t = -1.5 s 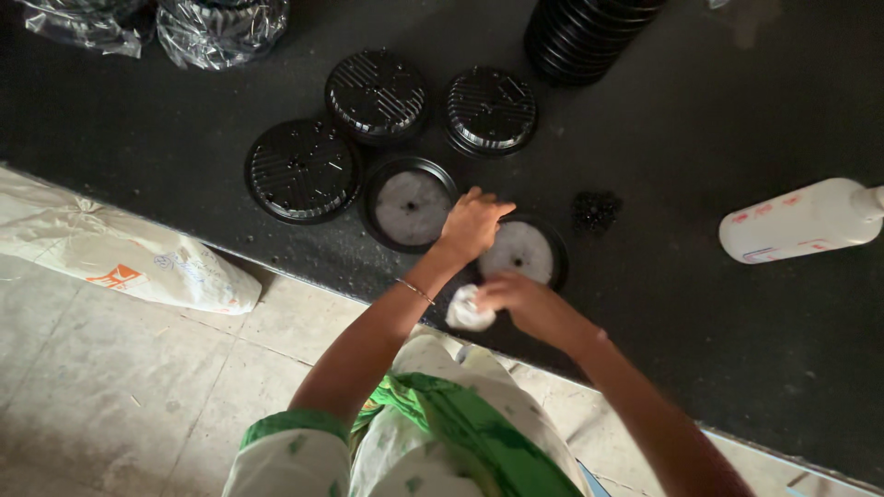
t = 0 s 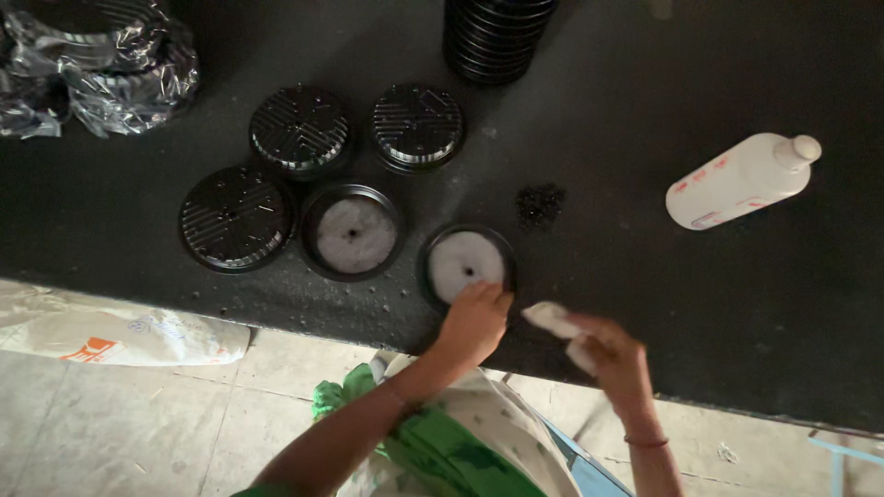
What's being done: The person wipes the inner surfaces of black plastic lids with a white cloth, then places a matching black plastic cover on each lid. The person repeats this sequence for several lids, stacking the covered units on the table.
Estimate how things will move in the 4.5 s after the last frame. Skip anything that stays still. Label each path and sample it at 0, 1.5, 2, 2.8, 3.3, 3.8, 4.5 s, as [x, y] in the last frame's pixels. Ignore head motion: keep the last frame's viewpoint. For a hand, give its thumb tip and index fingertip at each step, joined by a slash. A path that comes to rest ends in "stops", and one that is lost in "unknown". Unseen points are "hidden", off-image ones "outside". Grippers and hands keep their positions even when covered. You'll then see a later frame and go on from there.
white cloth: [559, 329] [495, 288] [508, 309] [649, 237] stops
black plastic lid with grey lining: [467, 269] [474, 313] [474, 304] [472, 285] [455, 271] [462, 268] [471, 267]
small black plastic plug: hidden hidden hidden hidden hidden [525, 234] [473, 268]
left hand: [501, 318]/[507, 298] [511, 359]/[490, 310] [510, 349]/[480, 298] [459, 303]/[451, 287] [409, 274]/[400, 262] [412, 269]/[409, 259] [437, 279]/[423, 256]
right hand: [578, 342]/[569, 320] [520, 291]/[502, 288] [538, 318]/[520, 308] [540, 220]/[537, 209] [539, 204]/[537, 196] [523, 233]/[527, 226] [480, 266]/[479, 260]

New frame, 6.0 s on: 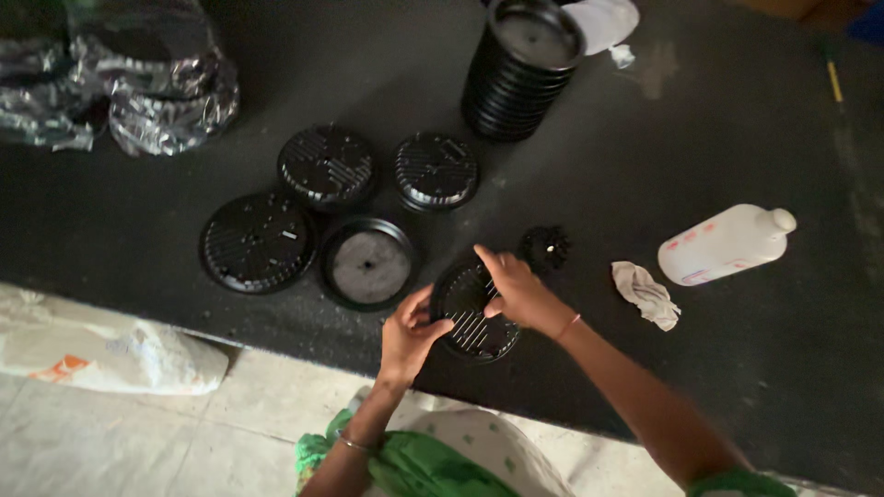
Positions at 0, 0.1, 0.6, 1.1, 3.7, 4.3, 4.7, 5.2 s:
white cloth: [645, 294] [645, 294] [645, 294] [645, 294] [465, 289] [474, 281] [431, 254] [457, 234]
black plastic lid with grey lining: [477, 311] [480, 307] [493, 243] [555, 7] hidden [540, 36] stops
black plastic lid with grey lining: [369, 264] [369, 264] [369, 264] [369, 264] [443, 298] [448, 291] stops
left hand: [450, 323]/[434, 286] [449, 321]/[435, 283] [439, 270]/[422, 220] [343, 296]/[323, 268] [460, 338]/[462, 330] [480, 349]/[477, 329] stops
right hand: [488, 315]/[478, 246] [487, 315]/[482, 246] [551, 259]/[548, 242] [567, 57]/[552, 44] [465, 317]/[460, 296] [500, 302]/[486, 291] [457, 257]/[437, 252] [476, 257]/[470, 242]

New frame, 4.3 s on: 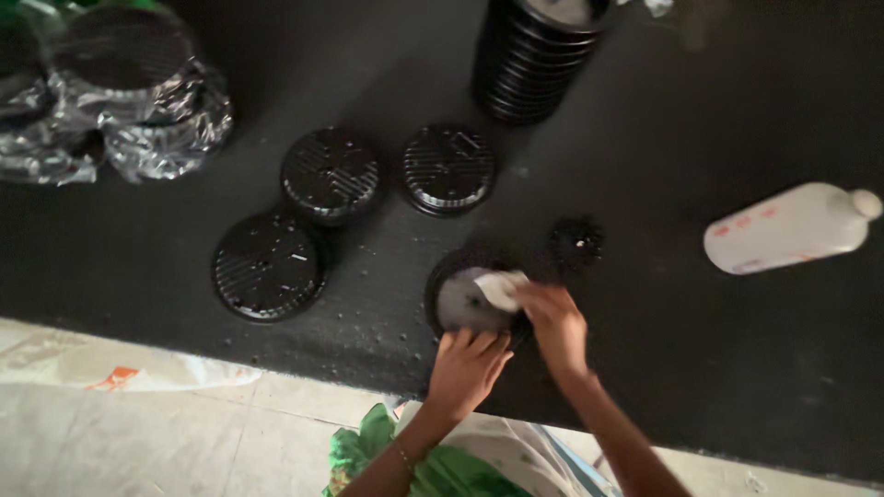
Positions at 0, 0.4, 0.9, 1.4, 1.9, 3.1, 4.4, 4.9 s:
white cloth: [500, 289] [453, 264] [483, 240] [409, 326] [445, 249] [504, 376] [552, 335] [687, 307]
left hand: [511, 357]/[507, 336] [512, 358]/[509, 336] [510, 358]/[509, 337] [505, 363]/[501, 352] [509, 359]/[508, 346] [459, 267]/[462, 246] [425, 262]/[427, 247] [459, 342]/[467, 330]
right hand: [529, 305]/[514, 295] [480, 260]/[459, 258] [501, 260]/[493, 244] [443, 326]/[420, 328] [458, 272]/[441, 264] [523, 361]/[509, 371] [573, 359]/[569, 341] [582, 292]/[591, 282]

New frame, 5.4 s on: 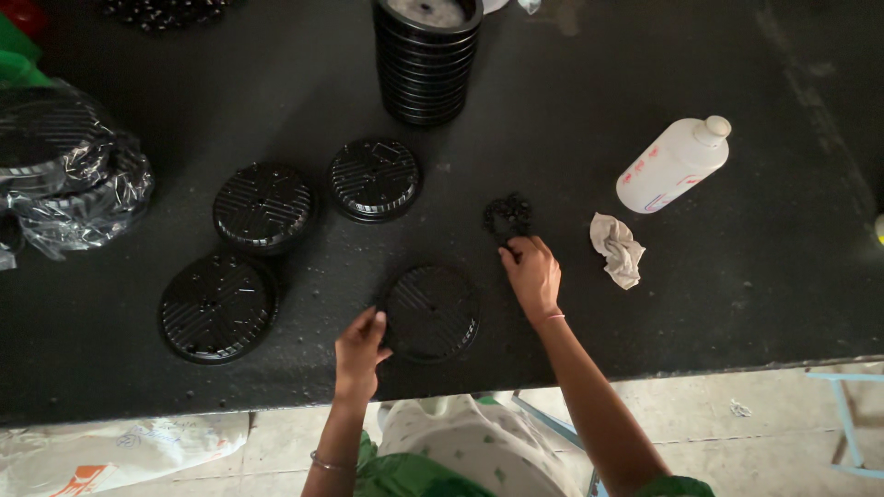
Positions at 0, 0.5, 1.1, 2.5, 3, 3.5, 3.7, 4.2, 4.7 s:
black plastic lid with grey lining: [430, 313] [436, 309] [433, 309] hidden hidden [436, 291] [458, 293] [463, 248] [451, 213]
left hand: [384, 316]/[379, 309] [400, 318]/[391, 300] [404, 320]/[395, 301] unknown
right hand: [503, 250]/[512, 246] [452, 307]/[450, 292] [439, 311]/[432, 300] [402, 297]/[392, 251] [433, 303]/[433, 248] [455, 326]/[464, 253] [517, 289]/[508, 264] [529, 232]/[508, 230] [515, 242]/[496, 231]

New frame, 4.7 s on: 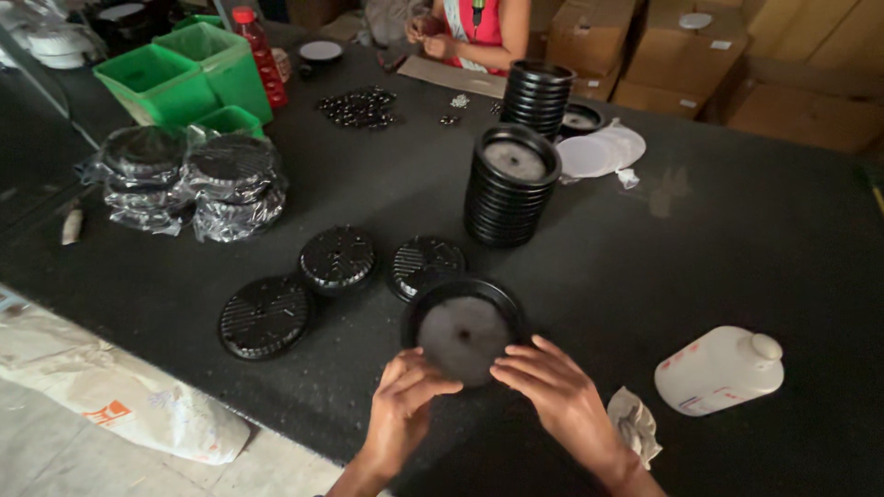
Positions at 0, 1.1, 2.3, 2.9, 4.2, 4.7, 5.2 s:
black plastic lid with grey lining: [464, 333] [511, 138] [514, 145] [516, 112] [520, 101] [520, 101] hidden
black plastic lid with grey lining: [425, 264] [425, 264] [425, 264] [425, 264] [445, 274] [477, 323] [391, 395]
tall stack of black lids: [510, 188] [510, 188] [515, 188] [517, 152] [483, 162] stops
left hand: [434, 395]/[455, 382] [385, 415]/[379, 386] [340, 392]/[332, 378] [346, 385]/[344, 380] [341, 393]/[339, 381] [341, 392]/[338, 374] [311, 401]/[311, 386]
right hand: [512, 387]/[493, 368] [543, 181]/[525, 166] [516, 246]/[524, 230] [508, 201]/[518, 194] [463, 263]/[472, 269] [491, 347]/[496, 335] [388, 414]/[391, 390]

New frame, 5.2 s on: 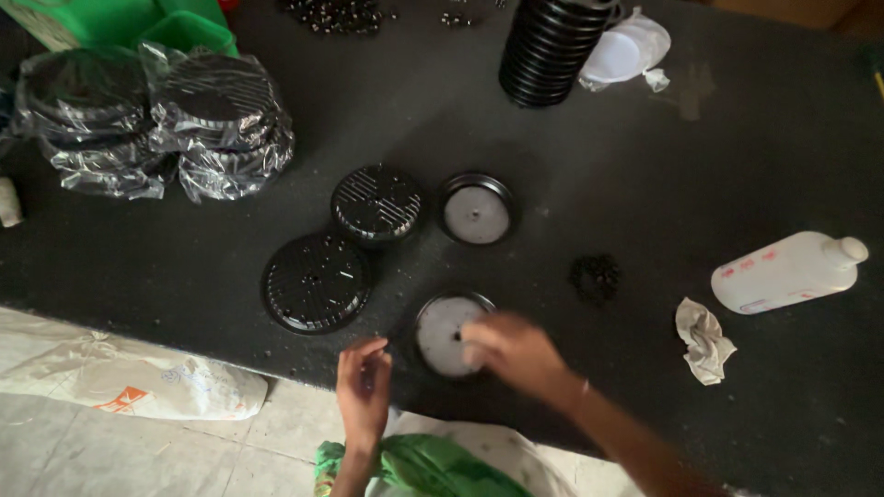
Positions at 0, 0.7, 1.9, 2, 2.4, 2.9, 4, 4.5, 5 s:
white cloth: [703, 341] [703, 341] [474, 336] [458, 306] [482, 352] [478, 340] [460, 309] [486, 330] [389, 355]
black plastic lid with grey lining: [456, 335] [443, 336] [433, 331] [431, 332] [435, 332] [434, 329] [441, 333] [444, 333] [450, 330]
left hand: [385, 357]/[381, 342] [380, 386]/[372, 371] [491, 376]/[445, 332] [492, 373]/[445, 332] [492, 375]/[449, 333] [490, 372]/[445, 330] [494, 377]/[447, 331] [497, 376]/[450, 331] [487, 376]/[475, 343]
right hand: [472, 357]/[470, 333] [591, 307]/[587, 295] [499, 341]/[479, 335] [487, 308]/[464, 302] [505, 351]/[485, 347] [502, 353]/[485, 348] [486, 304]/[464, 300] [504, 334]/[496, 328] [411, 355]/[385, 350]

